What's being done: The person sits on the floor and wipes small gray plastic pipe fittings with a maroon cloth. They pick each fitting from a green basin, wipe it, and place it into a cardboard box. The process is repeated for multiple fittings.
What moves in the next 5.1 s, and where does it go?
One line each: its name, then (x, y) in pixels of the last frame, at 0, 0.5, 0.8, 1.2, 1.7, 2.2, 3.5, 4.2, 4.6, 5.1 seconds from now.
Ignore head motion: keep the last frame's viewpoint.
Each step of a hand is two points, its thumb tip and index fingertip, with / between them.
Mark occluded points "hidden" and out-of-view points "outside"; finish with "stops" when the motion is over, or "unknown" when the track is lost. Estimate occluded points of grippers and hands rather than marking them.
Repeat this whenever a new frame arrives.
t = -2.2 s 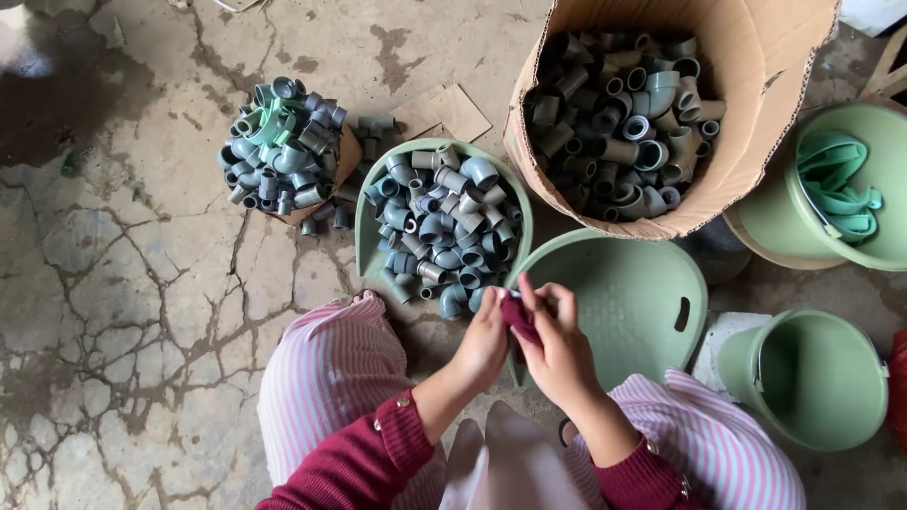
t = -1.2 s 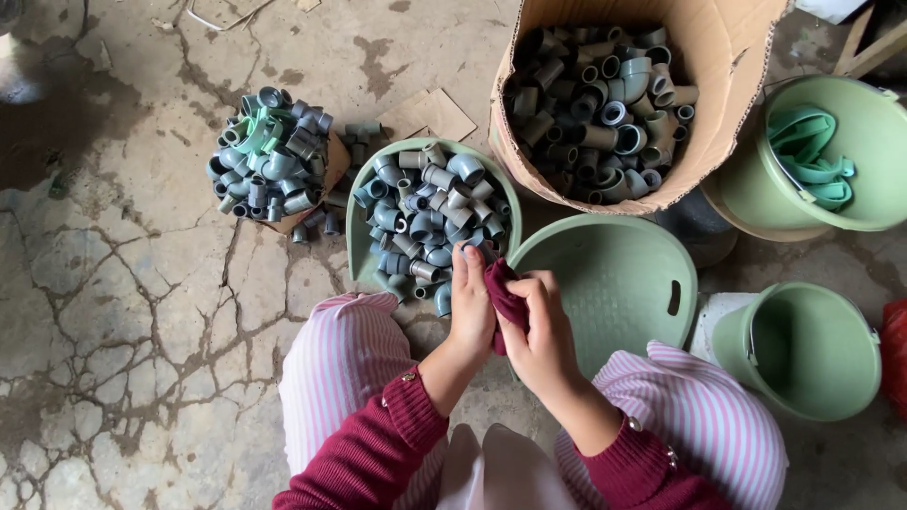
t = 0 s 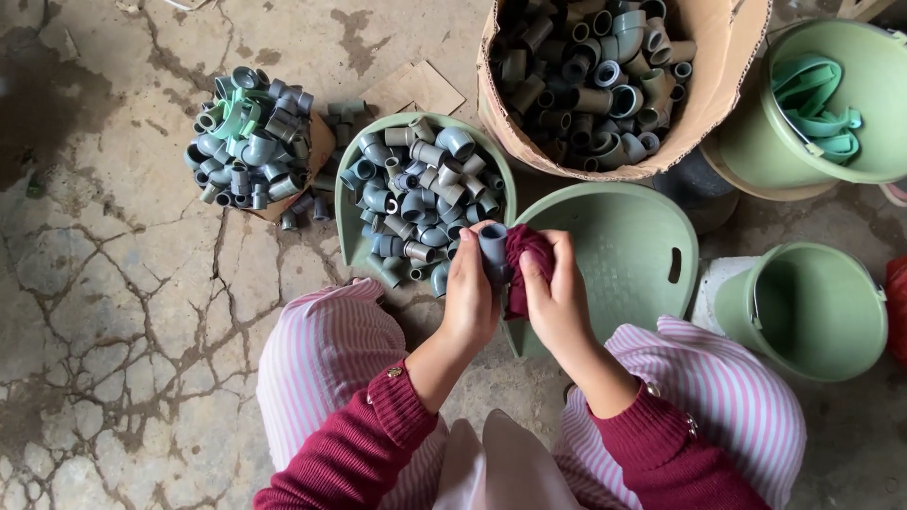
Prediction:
maroon cloth: (526, 264) (524, 261) (491, 288) (499, 283) (537, 262) (517, 271) (524, 288) (510, 327) (507, 283) (492, 311)
blue-gray straight pipe adapter: (493, 251) (492, 254) (480, 242) (492, 242) (503, 263) (490, 256) (490, 271) (480, 287) (462, 278) (428, 262)
left hand: (466, 228)/(500, 221) (473, 234)/(501, 244) (459, 229)/(486, 242) (462, 232)/(495, 239) (492, 237)/(501, 247) (471, 228)/(500, 238) (454, 223)/(487, 268) (473, 262)/(465, 273) (421, 233)/(487, 253) (472, 259)/(486, 281)
right hand: (528, 254)/(530, 240) (522, 253)/(529, 248) (483, 293)/(494, 275) (491, 285)/(499, 271) (538, 243)/(540, 233) (513, 261)/(515, 253) (518, 277)/(520, 262) (479, 297)/(479, 299) (494, 260)/(494, 235) (467, 322)/(481, 298)

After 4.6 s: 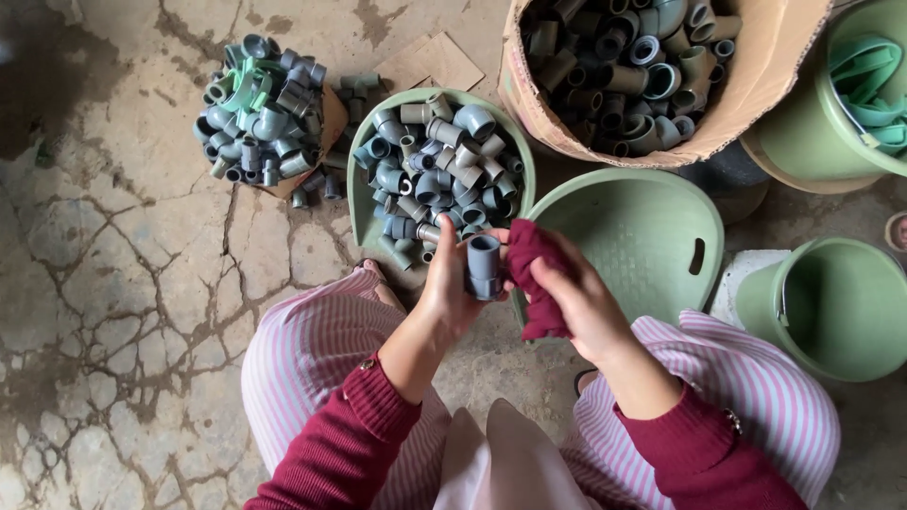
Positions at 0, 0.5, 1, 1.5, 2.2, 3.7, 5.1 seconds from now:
maroon cloth: (534, 275) (512, 301) (513, 266) (503, 272) (551, 237) (643, 276) (620, 290)
blue-gray straight pipe adapter: (483, 266) (445, 247) (420, 235) (409, 154) (418, 149) (618, 262) (598, 293)
left hand: (442, 218)/(511, 241) (492, 246)/(504, 269) (395, 216)/(426, 221) (394, 146)/(398, 148) (420, 148)/(404, 144) (626, 276)/(599, 287) (589, 265)/(601, 256)
right hand: (523, 250)/(520, 223) (486, 311)/(501, 288) (517, 285)/(501, 246) (490, 283)/(494, 257) (534, 250)/(546, 214) (646, 265)/(644, 244) (619, 269)/(620, 227)

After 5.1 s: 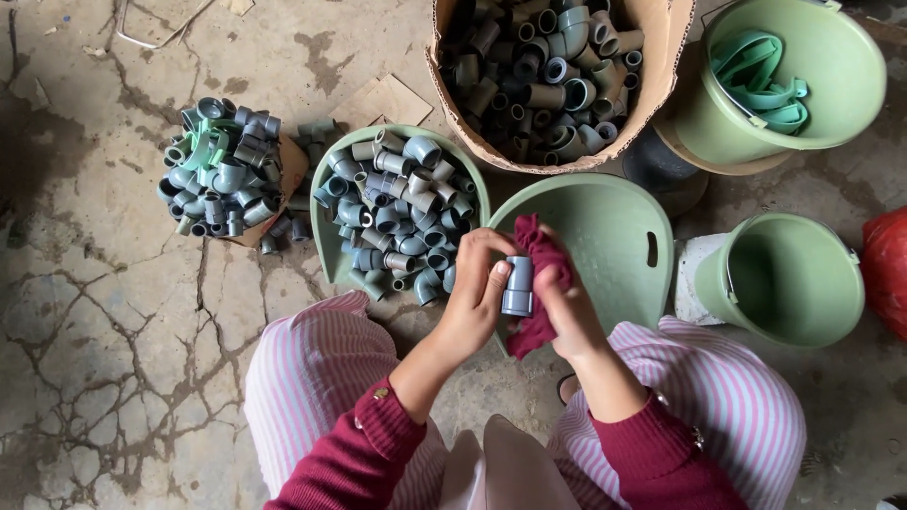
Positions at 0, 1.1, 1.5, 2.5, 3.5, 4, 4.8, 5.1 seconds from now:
maroon cloth: (541, 280) (501, 277) (530, 291) (479, 329) (511, 317) (527, 322) (555, 278) (497, 283)
blue-gray straight pipe adapter: (517, 285) (512, 283) (511, 283) hidden hidden (498, 305) (489, 315) (474, 292)
left hand: (504, 260)/(516, 251) (477, 259)/(490, 270) (500, 263)/(507, 275) (493, 258)/(474, 285) (488, 268)/(482, 303) (491, 273)/(485, 296) (461, 247)/(495, 286) (442, 239)/(476, 261)
right hand: (533, 260)/(536, 223) (489, 295)/(502, 252) (529, 256)/(525, 253) (493, 285)/(485, 269) (498, 275)/(493, 288) (511, 249)/(490, 286) (568, 239)/(554, 242) (484, 290)/(484, 248)

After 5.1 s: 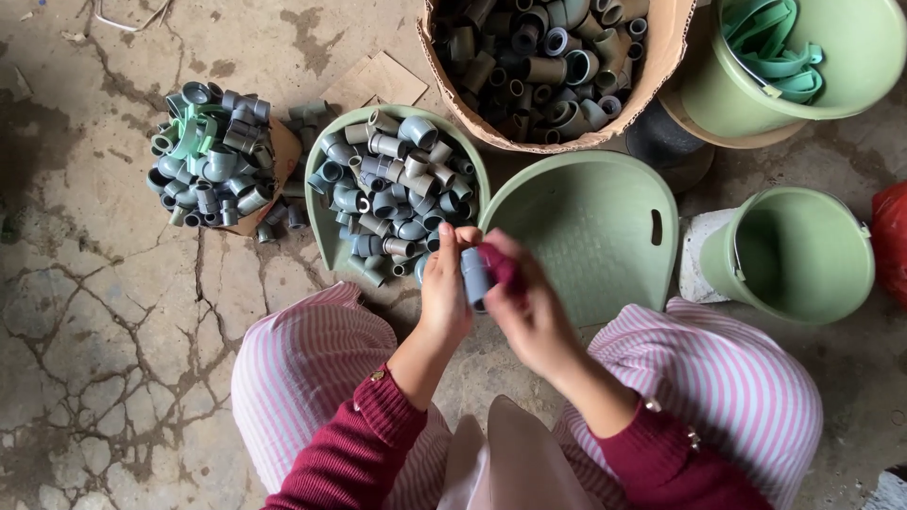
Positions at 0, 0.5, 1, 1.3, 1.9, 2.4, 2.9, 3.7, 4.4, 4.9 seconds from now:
maroon cloth: (502, 269) (484, 287) (514, 289) (517, 321) (509, 296) (541, 286) (552, 241) (550, 174) (549, 113) (550, 116)
blue-gray straight pipe adapter: (478, 278) (453, 253) (488, 268) (496, 279) (494, 250) (551, 260) (635, 294) stops
left hand: (443, 223)/(479, 246) (407, 228)/(450, 232) (458, 231)/(485, 242) (458, 252)/(476, 276) (479, 256)/(473, 240) (492, 246)/(483, 219) (523, 251)/(509, 230) (510, 250)/(495, 232) (505, 264)/(494, 245) (487, 237)/(480, 211)
right hand: (488, 277)/(487, 232) (472, 316)/(477, 244) (519, 286)/(509, 259) (520, 291)/(508, 284) (502, 261)/(497, 250) (555, 276)/(555, 275) (566, 213)/(554, 203) (578, 110)/(576, 121) (558, 127)/(549, 85) (551, 127)/(561, 108)

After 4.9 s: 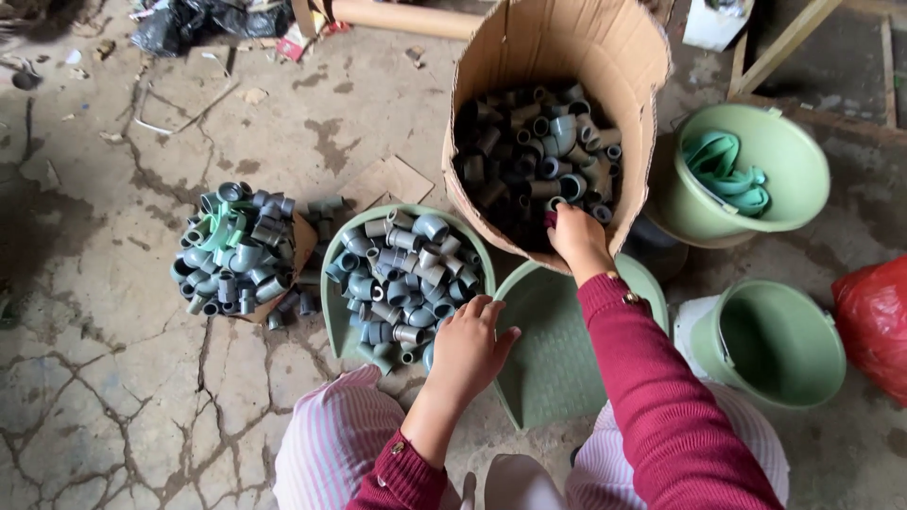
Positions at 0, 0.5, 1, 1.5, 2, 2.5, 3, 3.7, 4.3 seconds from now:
maroon cloth: (551, 220) (524, 358) (539, 329) (499, 341) (559, 345) (599, 389) (598, 387) (570, 421) (592, 402)
greenish-gray pipe coupling: hidden (506, 309) (502, 320) (510, 331) (519, 342) (571, 414) (563, 380) (552, 388) (549, 403)
left hand: (513, 329)/(505, 305) (488, 315)/(505, 295) (513, 324)/(498, 316) (481, 332)/(490, 320) (522, 349)/(521, 337) (571, 384)/(562, 394) (572, 397)/(580, 370) (558, 397)/(574, 383) (553, 374)/(582, 401)
right hand: (553, 229)/(560, 213) (518, 328)/(532, 300) (528, 323)/(553, 306) (501, 359)/(504, 313) (543, 343)/(535, 344) (586, 382)/(576, 394) (563, 386)/(577, 385) (540, 422)/(568, 377) (578, 396)/(576, 394)

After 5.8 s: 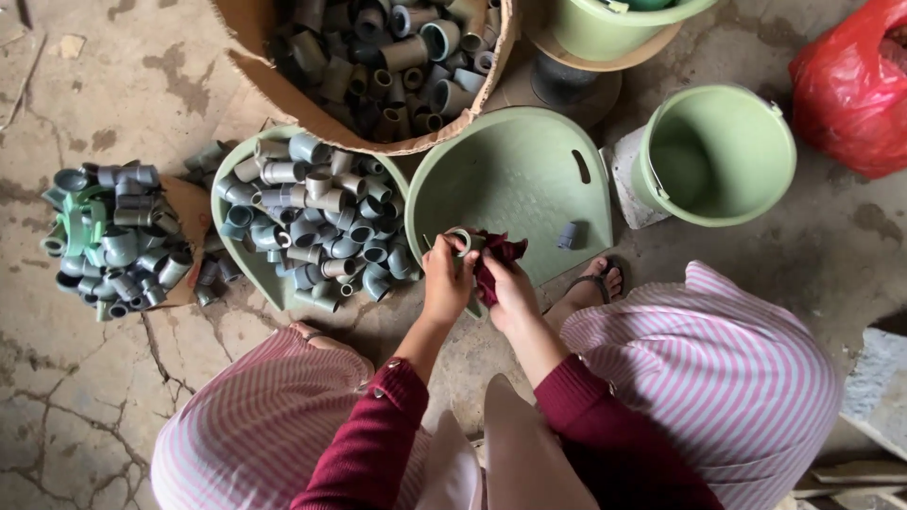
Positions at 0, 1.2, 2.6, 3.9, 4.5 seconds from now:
maroon cloth: (496, 262) (535, 204) (538, 212) (497, 278) (511, 283)
greenish-gray pipe coupling: (462, 242) (488, 172) (488, 172) hidden hidden
large gray pipe elbow: (452, 98) (452, 98) (443, 85) (456, 318) (468, 283)
left hand: (478, 253)/(461, 250) (439, 226)/(443, 222) (442, 90)/(440, 81) (440, 328)/(384, 272) (442, 315)/(445, 260)
right hand: (479, 248)/(482, 258) (541, 198)/(543, 197) (556, 207)/(548, 206) (502, 239)/(503, 255) (516, 241)/(471, 229)

